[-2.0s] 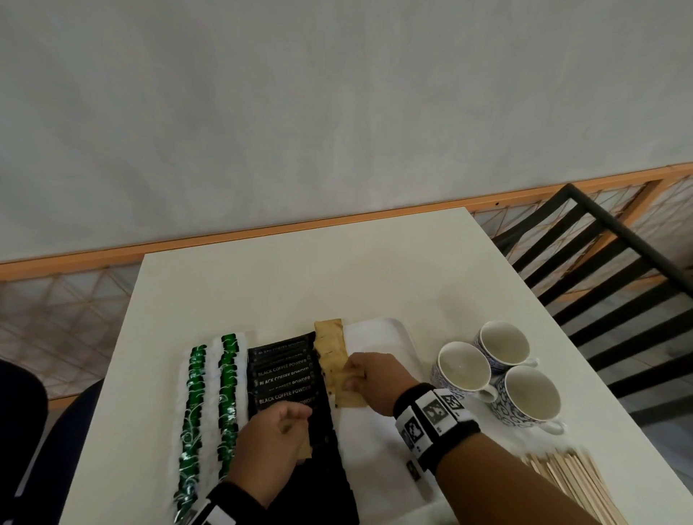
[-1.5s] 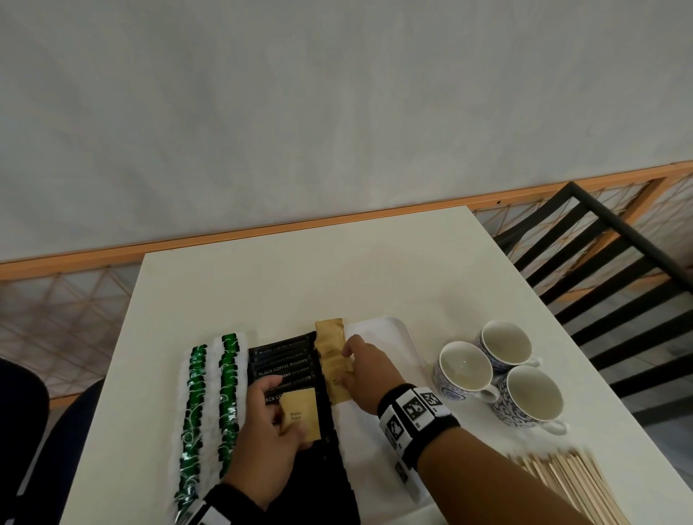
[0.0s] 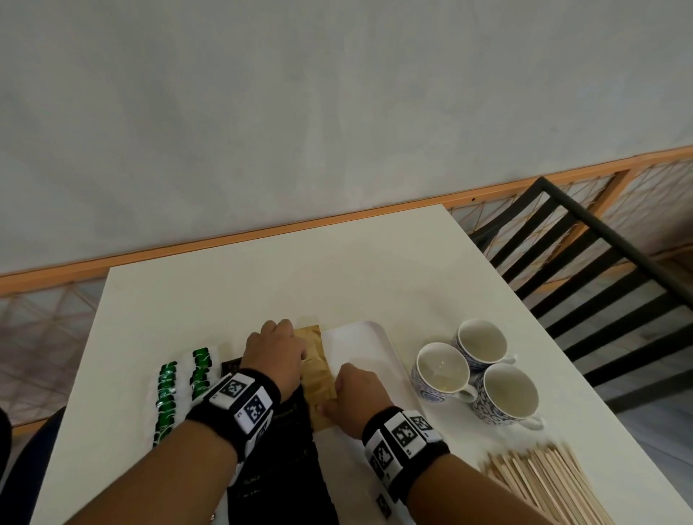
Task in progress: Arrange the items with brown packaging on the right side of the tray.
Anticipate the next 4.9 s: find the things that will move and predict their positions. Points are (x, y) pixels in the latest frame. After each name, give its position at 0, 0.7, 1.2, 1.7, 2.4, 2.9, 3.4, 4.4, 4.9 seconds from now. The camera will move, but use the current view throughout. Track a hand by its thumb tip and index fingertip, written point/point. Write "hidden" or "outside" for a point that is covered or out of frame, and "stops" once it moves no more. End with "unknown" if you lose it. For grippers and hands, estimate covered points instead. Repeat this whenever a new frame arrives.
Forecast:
brown paper sachet: hidden hidden hidden hidden hidden outside (332, 426) (322, 424) hidden
brown paper sachet: hidden hidden hidden hidden hidden outside (283, 487) (275, 465) (313, 449)
left hand: (295, 356)/(306, 352) (296, 347)/(294, 351) (286, 345)/(292, 344) outside outside outside (262, 499)/(271, 524) (257, 479)/(267, 502) (293, 481)/(306, 499)
right hand: (322, 402)/(339, 386) (320, 395)/(338, 382) (321, 394)/(339, 374) (348, 469)/(354, 452) outside outside/(363, 509) (341, 409)/(336, 398) (330, 420)/(331, 405) (311, 466)/(322, 462)

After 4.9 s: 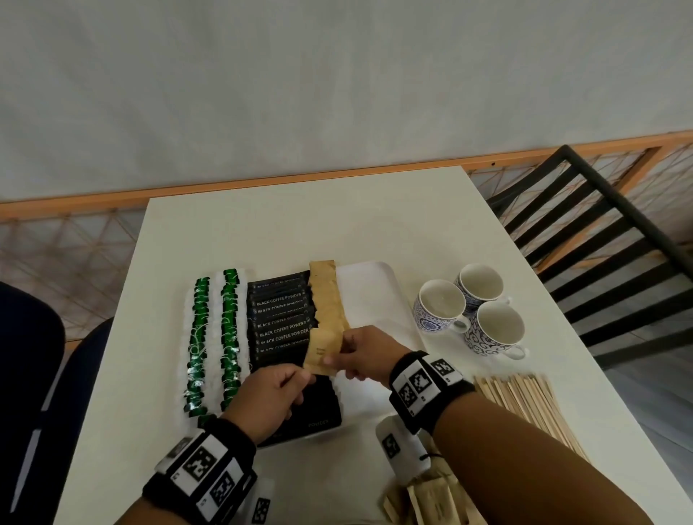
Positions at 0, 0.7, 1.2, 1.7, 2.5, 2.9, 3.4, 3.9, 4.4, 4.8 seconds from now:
brown paper sachet: (323, 351) (336, 352) (333, 351) (332, 347) (339, 344) stops
left hand: (305, 370)/(314, 385) (299, 320)/(302, 322) (315, 311)/(311, 305) (313, 297)/(311, 301) (328, 380)/(328, 382) (374, 503)/(367, 477) outside/(404, 476) (395, 503)/(384, 452) (398, 504)/(387, 451) (368, 486)/(358, 466)
right hand: (321, 363)/(329, 362) (348, 346)/(351, 332) (347, 346)/(345, 334) (348, 340)/(344, 329) (358, 369)/(359, 356) (445, 507)/(431, 468) (431, 507)/(416, 463) outside/(429, 501) outside outside/(382, 515)

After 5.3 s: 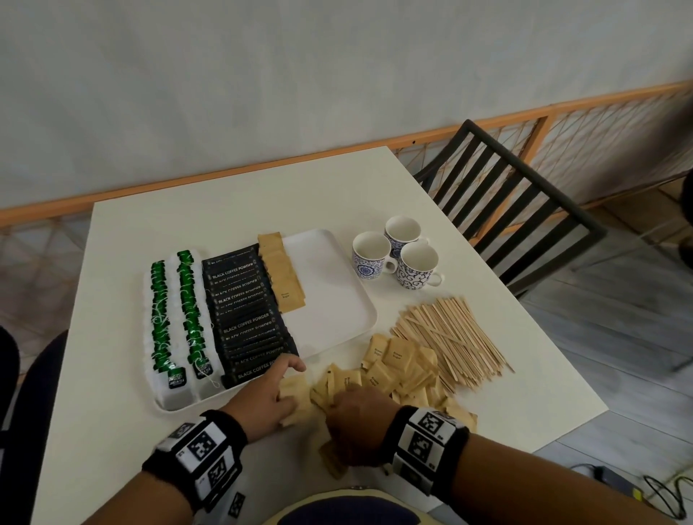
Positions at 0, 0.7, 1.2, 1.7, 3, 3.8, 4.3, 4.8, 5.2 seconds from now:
brown paper sachet: hidden (289, 318) (309, 306) (289, 305) (283, 285) hidden hidden hidden hidden
brown paper sachet: (295, 396) (283, 361) (268, 345) (259, 334) (278, 306) (294, 313) (293, 318) hidden hidden
brown paper sachet: hidden hidden (243, 311) (228, 289) (243, 265) (235, 268) (234, 257) (252, 246) (287, 265)
left hand: (293, 402)/(305, 377) (285, 340)/(292, 345) (263, 334)/(251, 356) (250, 332)/(250, 347) (271, 319)/(271, 333) (248, 336)/(256, 317) (252, 330)/(244, 291) (272, 336)/(261, 301) (267, 331)/(265, 315)
right hand: (337, 448)/(342, 432) (293, 322)/(301, 325) (309, 299)/(319, 302) (293, 294)/(302, 298) (276, 308)/(286, 308) (295, 307)/(304, 298) (295, 302)/(302, 290) (276, 332)/(297, 324) (304, 324)/(324, 317)

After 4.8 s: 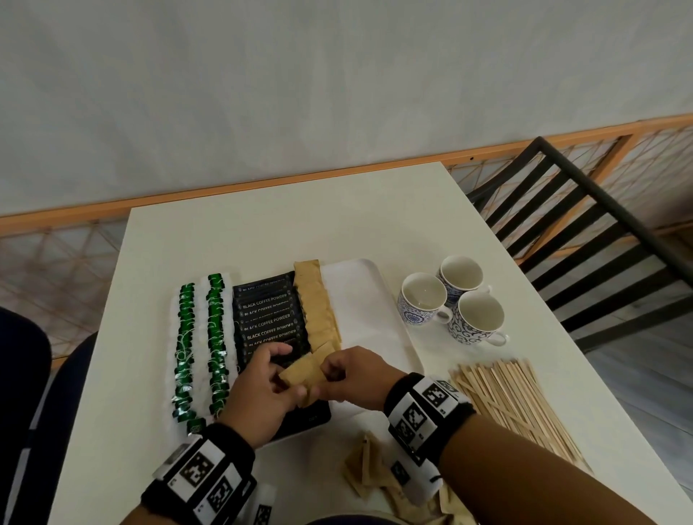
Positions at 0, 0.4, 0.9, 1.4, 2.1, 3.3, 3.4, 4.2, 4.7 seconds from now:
brown paper sachet: (305, 371) (345, 378) (341, 372) (343, 365) (349, 379) (349, 379) (349, 379) hidden hidden
brown paper sachet: hidden hidden hidden hidden hidden (356, 392) (350, 384) (350, 379) (352, 377)
brown paper sachet: hidden hidden hidden hidden hidden (330, 428) (319, 415) (319, 428) (303, 426)
left hand: (304, 395)/(295, 354) (299, 387)/(298, 368) (316, 343)/(311, 348) (315, 334)/(308, 338) (313, 406)/(306, 414) (341, 405)/(343, 398) (325, 385)/(336, 390) (329, 399)/(328, 407) (311, 401)/(314, 407)
right hand: (309, 392)/(334, 388) (341, 377)/(364, 375) (335, 372)/(356, 368) (334, 366)/(350, 363) (354, 414)/(360, 408) (366, 399)/(369, 399) (361, 389)/(358, 389) (344, 375)/(351, 376) (353, 374)/(355, 366)

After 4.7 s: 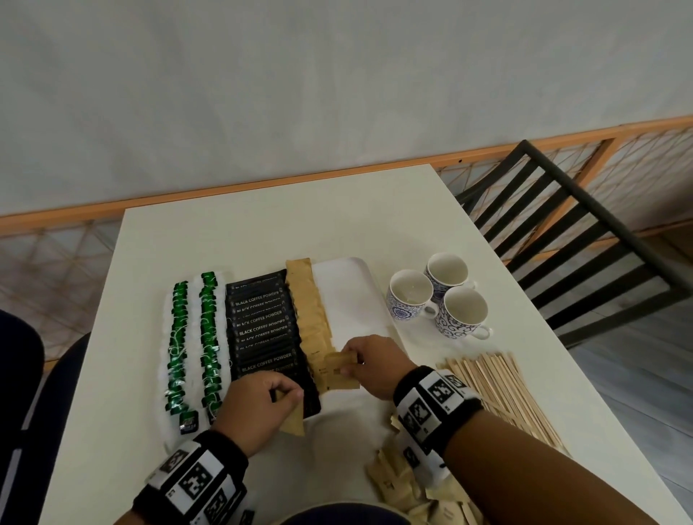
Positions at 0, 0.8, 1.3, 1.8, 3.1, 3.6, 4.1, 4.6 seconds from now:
brown paper sachet: (341, 370) (327, 379) hidden hidden hidden hidden hidden hidden
brown paper sachet: (292, 417) (290, 393) (315, 382) (346, 377) (332, 391) (332, 391) (332, 391) hidden
brown paper sachet: hidden hidden hidden hidden hidden hidden (397, 413) (350, 394)
left hand: (301, 393)/(303, 398) (283, 395)/(292, 377) (309, 402)/(310, 369) (336, 378)/(326, 348) (329, 376)/(321, 350) (333, 397)/(326, 388) (326, 419)/(318, 414) (337, 398)/(322, 417)
right hand: (342, 367)/(344, 360) (332, 372)/(331, 347) (318, 392)/(331, 383) (355, 376)/(372, 375) (341, 371)/(347, 358) (394, 412)/(384, 388) (399, 400)/(386, 392) (337, 364)/(338, 365)

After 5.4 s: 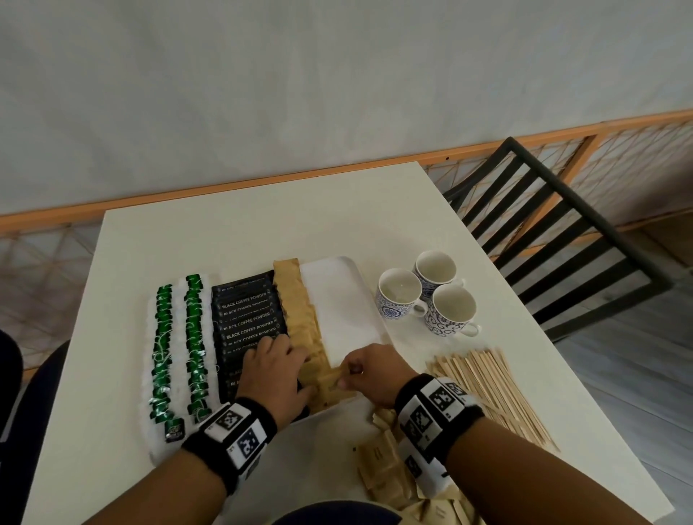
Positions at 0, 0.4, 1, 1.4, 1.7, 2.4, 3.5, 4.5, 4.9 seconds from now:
brown paper sachet: (336, 386) (326, 384) (321, 388) (318, 390) (320, 390) (320, 390) hidden hidden hidden
brown paper sachet: hidden hidden hidden hidden (386, 414) hidden (327, 376) (328, 348) (338, 383)
left hand: (319, 382)/(309, 355) (311, 372)/(308, 350) (315, 354)/(307, 345) (319, 358)/(306, 343) (314, 381)/(307, 360) (322, 395)/(309, 363) (316, 371)/(298, 393) (316, 378)/(302, 372) (322, 380)/(311, 357)
right hand: (337, 380)/(344, 376) (331, 382)/(347, 385) (325, 378)/(341, 381) (325, 385)/(345, 387) (345, 370)/(359, 374) (388, 434)/(388, 414) (329, 361)/(326, 360) (326, 361)/(334, 359) (342, 380)/(350, 380)

